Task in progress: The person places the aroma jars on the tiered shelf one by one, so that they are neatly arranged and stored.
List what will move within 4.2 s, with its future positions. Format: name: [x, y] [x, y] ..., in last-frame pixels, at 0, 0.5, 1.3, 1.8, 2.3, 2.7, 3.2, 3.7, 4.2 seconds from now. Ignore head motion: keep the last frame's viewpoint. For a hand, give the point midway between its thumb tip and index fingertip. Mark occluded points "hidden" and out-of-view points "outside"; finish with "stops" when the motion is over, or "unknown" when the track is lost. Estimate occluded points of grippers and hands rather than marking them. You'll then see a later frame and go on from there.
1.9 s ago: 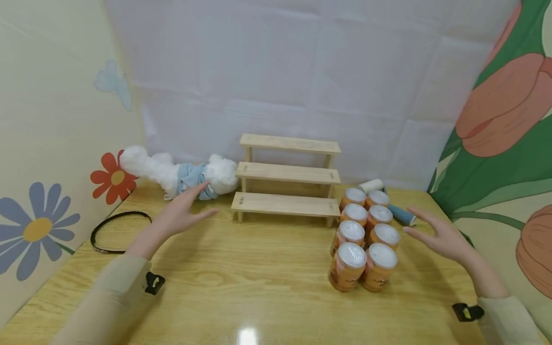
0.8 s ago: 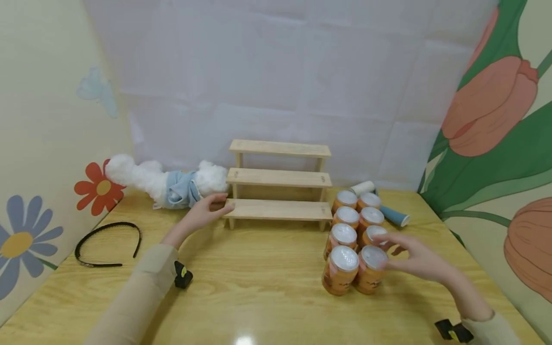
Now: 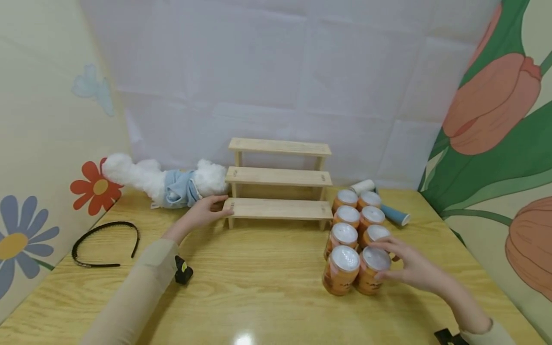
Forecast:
orange aroma jar: [372, 270] [373, 271] [373, 273] [375, 273] [390, 250] [380, 221] [357, 189] [339, 165] [315, 146]
right hand: [350, 259] [351, 259] [353, 260] [355, 259] [371, 235] [362, 208] [340, 174] [321, 151] [295, 132]

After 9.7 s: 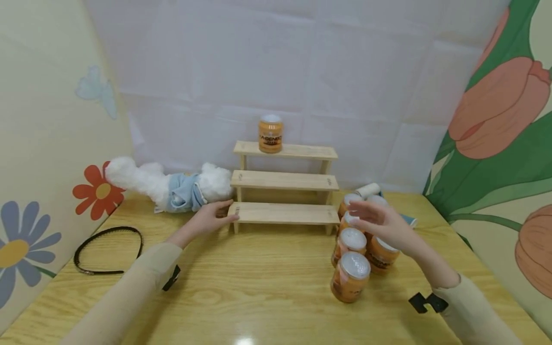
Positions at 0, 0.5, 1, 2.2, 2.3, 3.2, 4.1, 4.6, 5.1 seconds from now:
orange aroma jar: [350, 277] [350, 277] [350, 277] [341, 279] [341, 277] [347, 223] [335, 176] [328, 152] [324, 139]
right hand: [331, 212] [335, 243] [334, 259] [323, 265] [324, 262] [330, 210] [318, 160] [312, 137] [306, 126]

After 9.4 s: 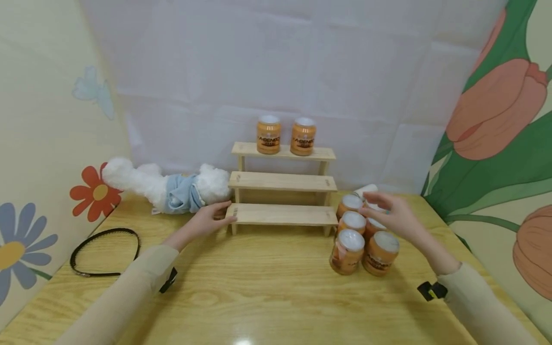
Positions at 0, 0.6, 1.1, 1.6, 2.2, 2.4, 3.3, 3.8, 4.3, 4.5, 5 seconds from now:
orange aroma jar: [380, 253] [380, 253] [379, 253] [379, 254] [383, 250] [385, 241] [361, 202] [332, 186] [302, 178] [293, 174] hidden
right hand: [341, 202] [356, 225] [361, 235] [362, 239] [366, 237] [367, 228] [344, 188] [316, 173] [285, 163] [274, 158] unknown

